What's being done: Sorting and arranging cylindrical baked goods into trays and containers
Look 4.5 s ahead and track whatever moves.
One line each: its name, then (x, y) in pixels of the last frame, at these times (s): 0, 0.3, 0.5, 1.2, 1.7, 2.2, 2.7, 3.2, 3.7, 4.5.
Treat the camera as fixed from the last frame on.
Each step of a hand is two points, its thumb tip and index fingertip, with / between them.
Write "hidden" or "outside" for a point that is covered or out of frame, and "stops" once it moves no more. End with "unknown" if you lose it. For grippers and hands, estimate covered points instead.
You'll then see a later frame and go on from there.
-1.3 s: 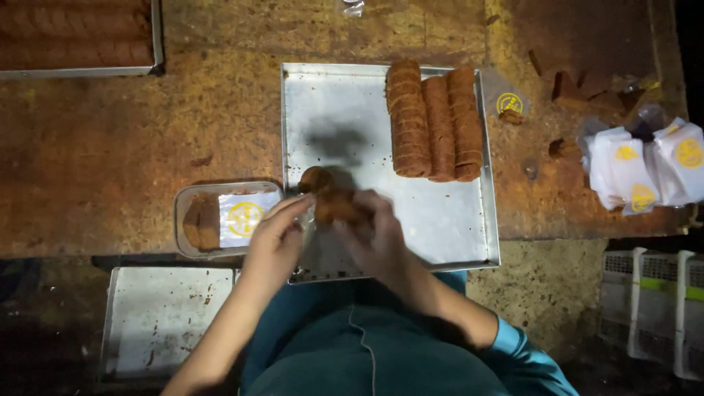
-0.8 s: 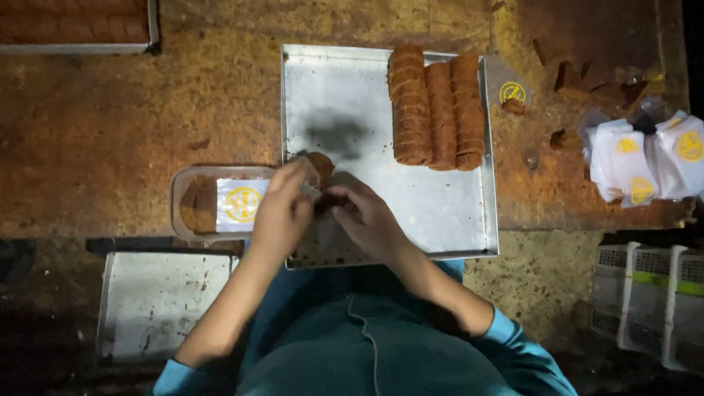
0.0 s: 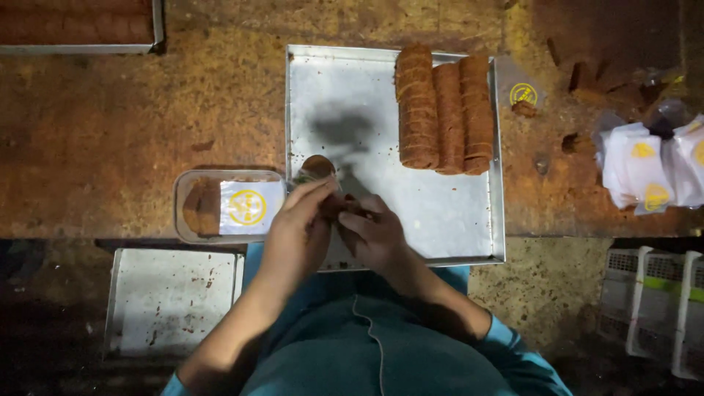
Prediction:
brown roll cake slice: (336, 206) (340, 208) (362, 200) hidden hidden hidden hidden hidden hidden hidden
brown roll cake slice: (317, 168) (317, 168) (317, 168) (305, 192) (364, 202) hidden hidden hidden hidden hidden
brown roll cake slice: (419, 162) (419, 162) (419, 162) (419, 162) (419, 162) (419, 160) (356, 205) (373, 199) hidden hidden
brown roll cake slice: (419, 152) (419, 152) (419, 152) (419, 152) (419, 152) (418, 147) (387, 169) (387, 169) (387, 169) (354, 191)
clear wrapper with yellow logo: (316, 185) (324, 172) (347, 189) hidden hidden hidden hidden hidden hidden hidden
clear wrapper with yellow logo: (249, 207) (249, 207) (249, 207) (244, 202) (355, 198) hidden hidden hidden hidden hidden
clear wrapper with yellow logo: hidden hidden hidden hidden (247, 207) (251, 199) (338, 184) (367, 188) (432, 11) hidden
clear wrapper with yellow logo: hidden hidden hidden hidden hidden hidden (250, 209) (250, 209) (250, 195) (323, 197)
left hand: (323, 217)/(337, 187) (332, 212)/(337, 182) (367, 246)/(374, 243) (265, 212)/(279, 193) (365, 251)/(377, 214) (279, 213)/(276, 209) (345, 206)/(361, 183) (372, 227)/(382, 218) (285, 208)/(269, 182) (324, 221)/(333, 184)
right hand: (343, 222)/(338, 211) (351, 219)/(349, 211) (357, 218)/(354, 196) (304, 202)/(318, 184) (361, 204)/(374, 172) (420, 172)/(428, 151) (357, 226)/(363, 217) (358, 210)/(375, 162) (473, 165)/(547, 118) (357, 204)/(377, 182)

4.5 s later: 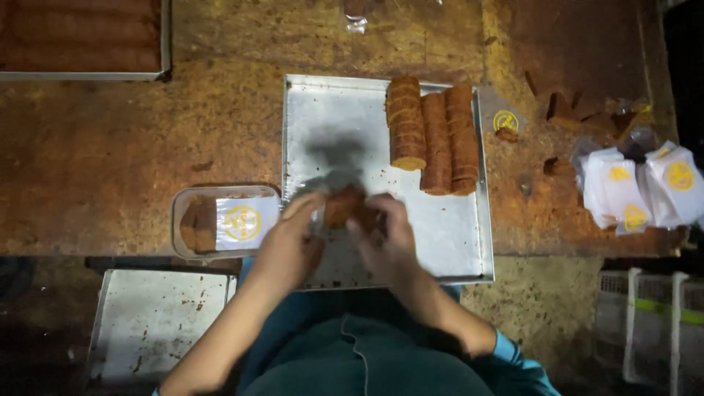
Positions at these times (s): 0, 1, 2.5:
brown roll cake slice: (408, 151) (408, 151) (392, 149)
left hand: (319, 238)/(327, 202) (281, 224)/(275, 230) (263, 239)/(265, 230)
right hand: (350, 221)/(368, 201) (411, 176)/(417, 166) (388, 175)/(399, 162)

